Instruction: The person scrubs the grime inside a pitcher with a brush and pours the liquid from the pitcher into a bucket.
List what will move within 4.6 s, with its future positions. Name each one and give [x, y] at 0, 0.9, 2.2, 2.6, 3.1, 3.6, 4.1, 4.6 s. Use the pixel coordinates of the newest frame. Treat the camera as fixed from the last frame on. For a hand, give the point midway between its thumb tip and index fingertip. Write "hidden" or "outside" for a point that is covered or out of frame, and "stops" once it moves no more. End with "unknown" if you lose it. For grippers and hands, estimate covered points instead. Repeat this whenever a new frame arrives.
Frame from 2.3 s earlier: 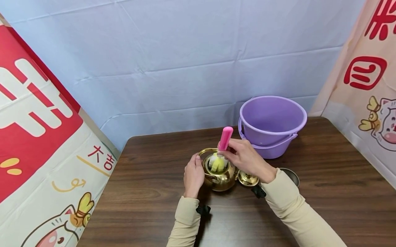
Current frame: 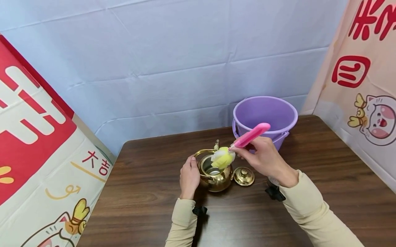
pink-handled sponge brush: [238, 145] [285, 151] [353, 181] [342, 192] [335, 198] [333, 198] [336, 199] [338, 201]
right hand: [237, 149] [281, 155] [351, 175] [344, 189] [336, 200] [335, 204] [339, 205] [338, 201]

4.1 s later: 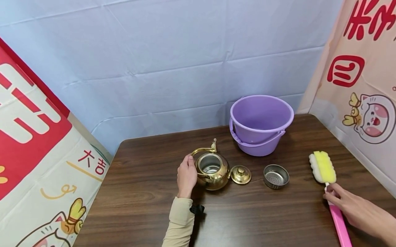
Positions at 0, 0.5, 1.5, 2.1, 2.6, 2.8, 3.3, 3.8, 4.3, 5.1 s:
gold metal teapot: [213, 171] [213, 171] [213, 171] [213, 171] [212, 171] [213, 171] [212, 170] [212, 166] [211, 160] [214, 143]
right hand: [333, 202] [333, 198] [231, 148] [216, 150] [217, 151] [217, 152] [216, 151] [216, 147] [217, 143] [226, 130]

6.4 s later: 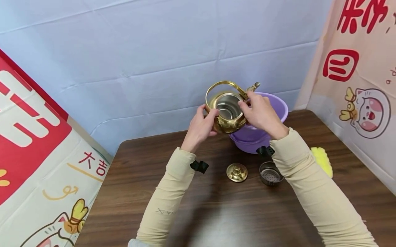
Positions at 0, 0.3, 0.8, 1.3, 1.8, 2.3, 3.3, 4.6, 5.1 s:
gold metal teapot: [228, 113] [235, 107] [244, 103] [250, 101] [252, 103] [252, 104] [252, 98] [253, 96] [253, 95]
left hand: [218, 107] [223, 102] [230, 98] [237, 98] [241, 101] stops
right hand: [245, 101] [253, 98] [262, 92] [268, 92] [271, 96] [273, 99] [275, 97] [279, 96] [279, 98]

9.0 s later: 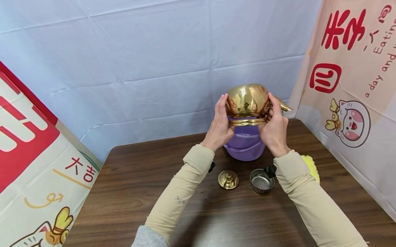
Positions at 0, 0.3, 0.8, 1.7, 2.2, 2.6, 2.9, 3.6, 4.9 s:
right hand: [272, 106] [271, 105] [271, 105] [272, 104] [274, 104] [274, 104] [275, 103] [275, 104] [262, 109]

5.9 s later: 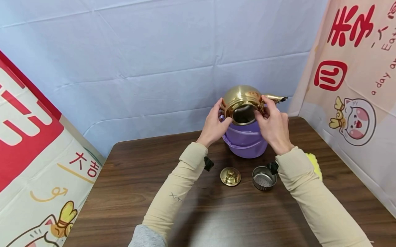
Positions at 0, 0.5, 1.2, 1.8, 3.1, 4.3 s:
gold metal teapot: [243, 104] [243, 104] [244, 103] [244, 102] [235, 110] [225, 125]
left hand: [231, 107] [229, 104] [232, 100] [231, 101] [224, 107] [211, 120]
right hand: [263, 103] [263, 100] [264, 95] [263, 94] [255, 99] [243, 115]

